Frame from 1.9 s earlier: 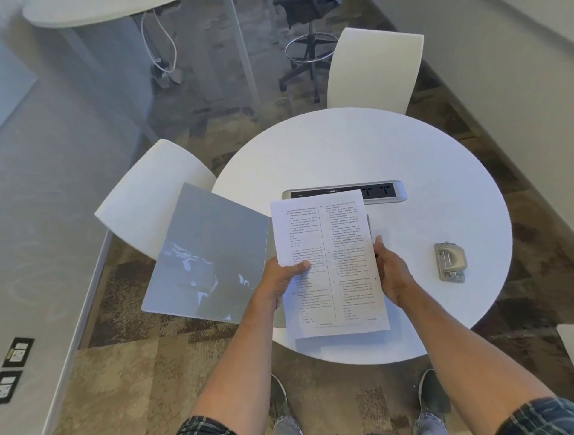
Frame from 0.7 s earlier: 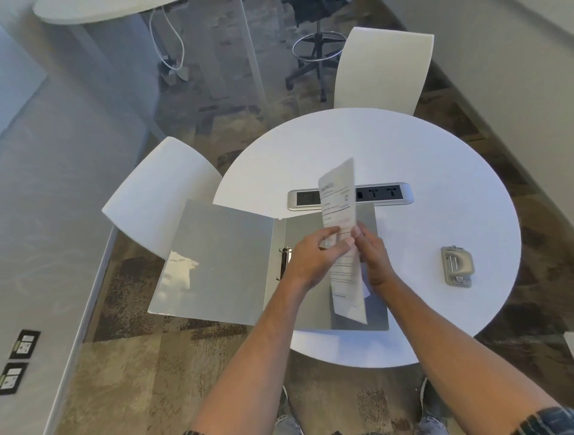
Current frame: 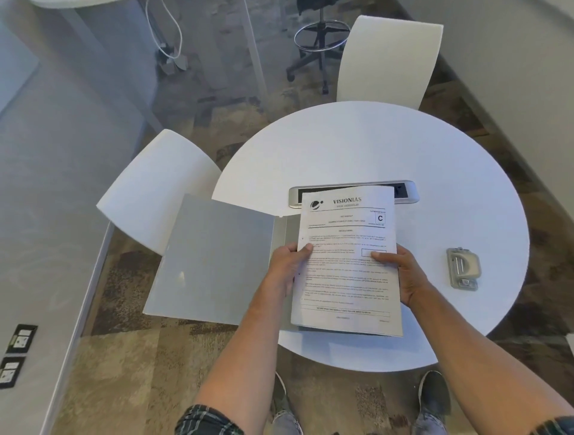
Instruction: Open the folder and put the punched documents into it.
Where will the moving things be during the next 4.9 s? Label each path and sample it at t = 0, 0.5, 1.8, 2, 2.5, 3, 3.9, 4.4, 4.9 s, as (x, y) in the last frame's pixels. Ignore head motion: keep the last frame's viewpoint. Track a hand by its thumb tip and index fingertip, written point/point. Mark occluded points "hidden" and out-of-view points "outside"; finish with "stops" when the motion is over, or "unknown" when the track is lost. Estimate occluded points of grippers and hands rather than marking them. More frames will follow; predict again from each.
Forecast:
stack of punched printed documents: (347, 258) (330, 267) (326, 273) (326, 272) (329, 270) stops
left hand: (313, 248)/(315, 252) (295, 247)/(293, 250) (293, 248)/(289, 252) (291, 246)/(289, 251) (289, 251)/(289, 251) (288, 256)/(289, 258) (289, 277)/(284, 282) (290, 278)/(288, 282) (296, 284)/(297, 281)
right hand: (372, 259)/(363, 245) (352, 265)/(352, 256) (350, 273)/(355, 273) (351, 272)/(358, 275) (362, 263)/(363, 268) (363, 269)/(365, 266) (361, 270)/(366, 263) (364, 267)/(374, 254) (364, 272)/(373, 255)

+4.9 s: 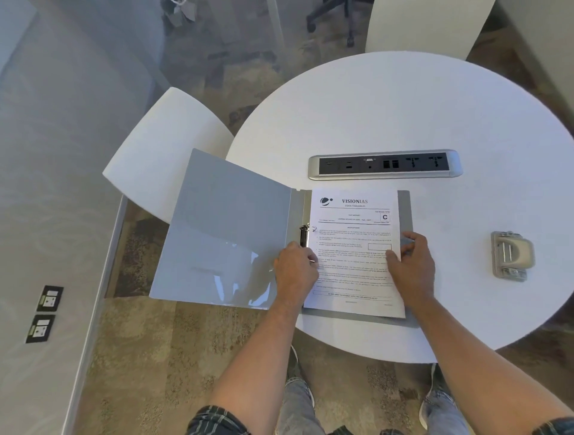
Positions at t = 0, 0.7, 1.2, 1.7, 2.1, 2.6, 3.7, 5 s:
stack of punched printed documents: (354, 250) (352, 251) (353, 252) (352, 251) (355, 253) (354, 251) (354, 252) (311, 250)
left hand: (315, 265)/(317, 262) (303, 268)/(298, 261) (303, 271)/(301, 263) (310, 267)/(303, 264) (321, 281)/(306, 254) (322, 284)/(309, 256) (322, 287)/(309, 256) (252, 283)/(233, 252)
right hand: (392, 255)/(404, 236) (314, 285)/(314, 252) (304, 283)/(308, 249) (313, 279)/(309, 252) (373, 271)/(406, 261) (387, 271)/(405, 264) (379, 262)/(407, 264) (355, 270)/(396, 256)

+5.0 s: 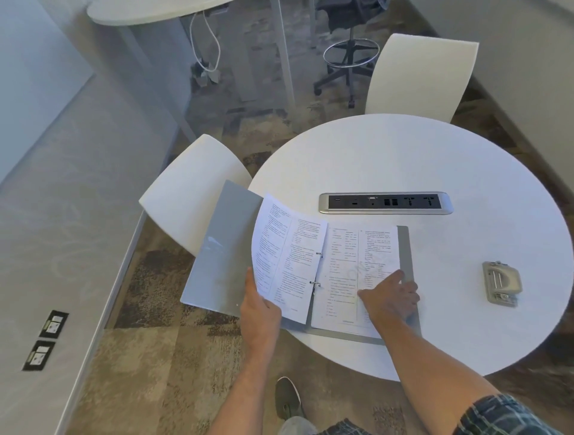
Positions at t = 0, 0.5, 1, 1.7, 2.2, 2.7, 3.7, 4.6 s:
stack of punched printed documents: (323, 271) (320, 270) (320, 271) (285, 258) (276, 262) (278, 264) (363, 275) (366, 278)
left hand: (271, 297)/(256, 269) (264, 302)/(248, 275) (267, 304)/(250, 278) (263, 302)/(250, 285) (273, 288)/(256, 287) (263, 296)/(254, 296) (334, 292)/(322, 274) (315, 282)/(318, 285)
right hand: (362, 293)/(399, 281) (365, 296)/(402, 284) (370, 296)/(396, 287) (294, 255)/(293, 251) (292, 279)/(287, 274) (305, 300)/(296, 283) (391, 276)/(390, 276) (333, 315)/(329, 278)

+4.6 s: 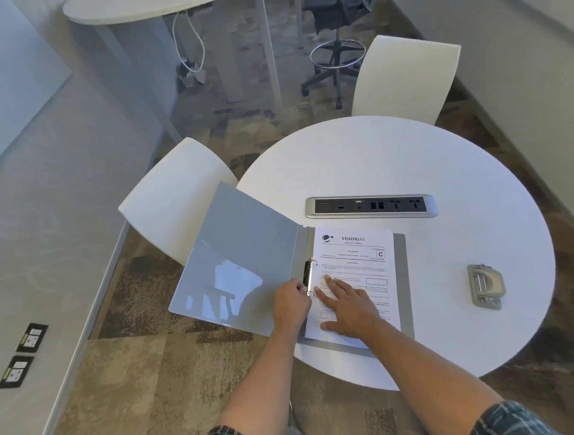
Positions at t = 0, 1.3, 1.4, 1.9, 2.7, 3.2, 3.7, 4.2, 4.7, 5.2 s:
left hand: (301, 290)/(304, 292) (317, 280)/(316, 275) (313, 283)/(317, 278) (307, 294)/(309, 292) (310, 292)/(314, 296) (312, 293)/(314, 297) (311, 295)/(314, 299) (313, 294)/(314, 298) (313, 291)/(314, 296) (273, 277)/(251, 249)
right hand: (320, 323)/(316, 285) (321, 302)/(326, 266) (320, 301)/(318, 268) (314, 303)/(311, 278) (316, 307)/(319, 290) (317, 303)/(318, 279) (317, 298)/(322, 276) (320, 295)/(325, 277) (320, 296)/(324, 278) (321, 303)/(318, 275)

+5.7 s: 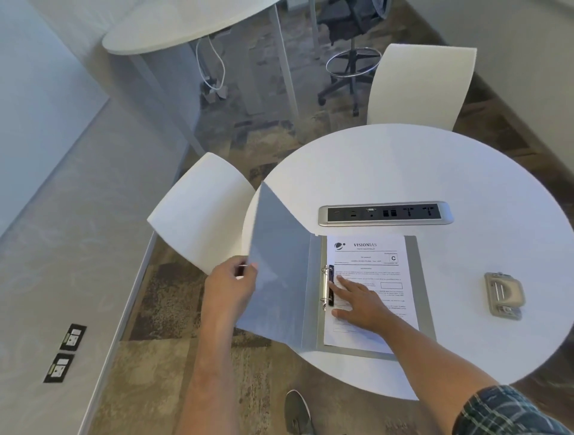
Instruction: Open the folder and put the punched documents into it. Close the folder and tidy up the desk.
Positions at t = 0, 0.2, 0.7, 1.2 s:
grey ring binder folder: (315, 289) (337, 283) (372, 287) (372, 293)
left hand: (256, 262)/(258, 261) (336, 287)/(334, 279) (354, 329)/(348, 287) (356, 331)/(345, 293)
right hand: (332, 310)/(331, 280) (355, 264)/(349, 265) (414, 305)/(427, 276) (401, 340)/(410, 300)

